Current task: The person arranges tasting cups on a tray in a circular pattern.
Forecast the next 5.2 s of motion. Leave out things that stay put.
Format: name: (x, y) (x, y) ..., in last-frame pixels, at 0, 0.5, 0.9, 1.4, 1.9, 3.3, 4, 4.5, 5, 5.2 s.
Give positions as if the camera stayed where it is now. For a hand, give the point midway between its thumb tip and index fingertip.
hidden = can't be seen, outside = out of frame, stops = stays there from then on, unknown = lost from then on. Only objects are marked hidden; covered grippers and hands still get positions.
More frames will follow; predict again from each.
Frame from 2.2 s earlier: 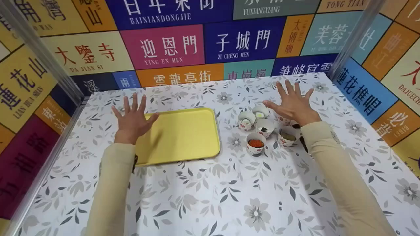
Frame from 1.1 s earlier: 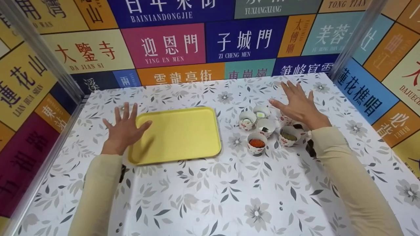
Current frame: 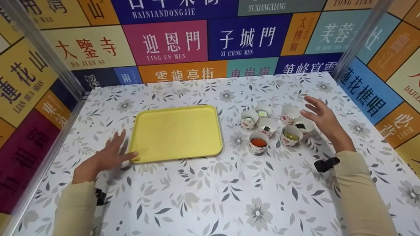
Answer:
floral paper cup with dark food: (303, 127) (303, 127) (303, 127) (303, 126) (306, 125) (303, 111) (286, 110) (273, 107) (263, 101) (257, 100)
left hand: (136, 138) (139, 143) (140, 144) stops
right hand: (307, 101) (308, 114) (306, 120) (307, 122) (310, 118) (305, 102) (289, 103) (276, 101) (266, 95) (261, 93)

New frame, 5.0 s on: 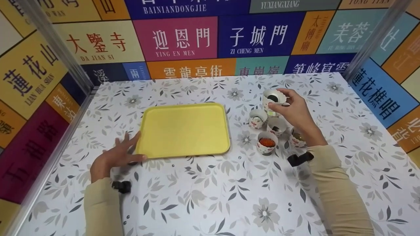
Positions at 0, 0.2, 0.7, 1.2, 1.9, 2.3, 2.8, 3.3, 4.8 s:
floral paper cup with dark food: (274, 100) (268, 99) (251, 99) (238, 102) (212, 108) (203, 111) (196, 111) (190, 111) (185, 107)
right hand: (276, 94) (271, 93) (254, 93) (240, 97) (216, 104) (206, 107) (199, 107) (192, 107) (189, 103)

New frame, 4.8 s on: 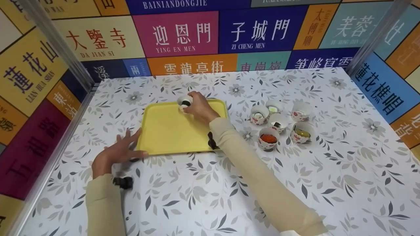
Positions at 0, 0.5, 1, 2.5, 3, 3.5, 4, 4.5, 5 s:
right hand: (190, 100) (197, 97) (205, 90) (256, 100) (281, 110) (298, 112) (304, 113) (304, 119) (302, 123)

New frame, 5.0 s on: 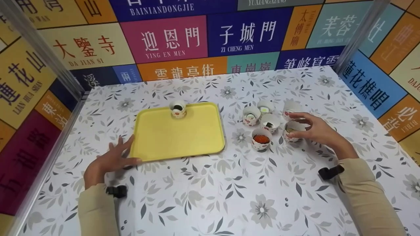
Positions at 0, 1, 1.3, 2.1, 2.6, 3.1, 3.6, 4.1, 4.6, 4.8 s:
floral paper cup with yellow-green food: (293, 132) (295, 132) (294, 132) (295, 128) (290, 127) (287, 127) (284, 127) (277, 127) (266, 119) (259, 117)
right hand: (293, 122) (292, 126) (292, 128) (292, 124) (289, 122) (288, 122) (285, 122) (277, 122) (266, 115) (260, 113)

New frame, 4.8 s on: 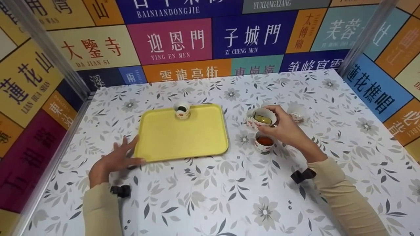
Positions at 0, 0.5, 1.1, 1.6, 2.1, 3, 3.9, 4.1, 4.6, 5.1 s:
floral paper cup with yellow-green food: (264, 119) (247, 116) (228, 121) (212, 123) (204, 118) (197, 116) stops
right hand: (264, 115) (247, 112) (229, 117) (215, 119) (207, 115) (200, 113) (199, 113) (198, 113) (199, 112) (204, 111)

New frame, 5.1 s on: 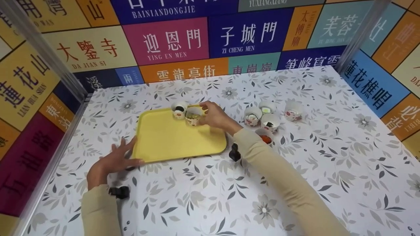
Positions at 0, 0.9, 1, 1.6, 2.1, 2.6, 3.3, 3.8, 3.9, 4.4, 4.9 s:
right hand: (202, 111) (230, 103) (233, 103) (255, 99) (275, 96) (288, 93) (298, 92) (296, 99) (296, 100) (295, 102) (295, 104)

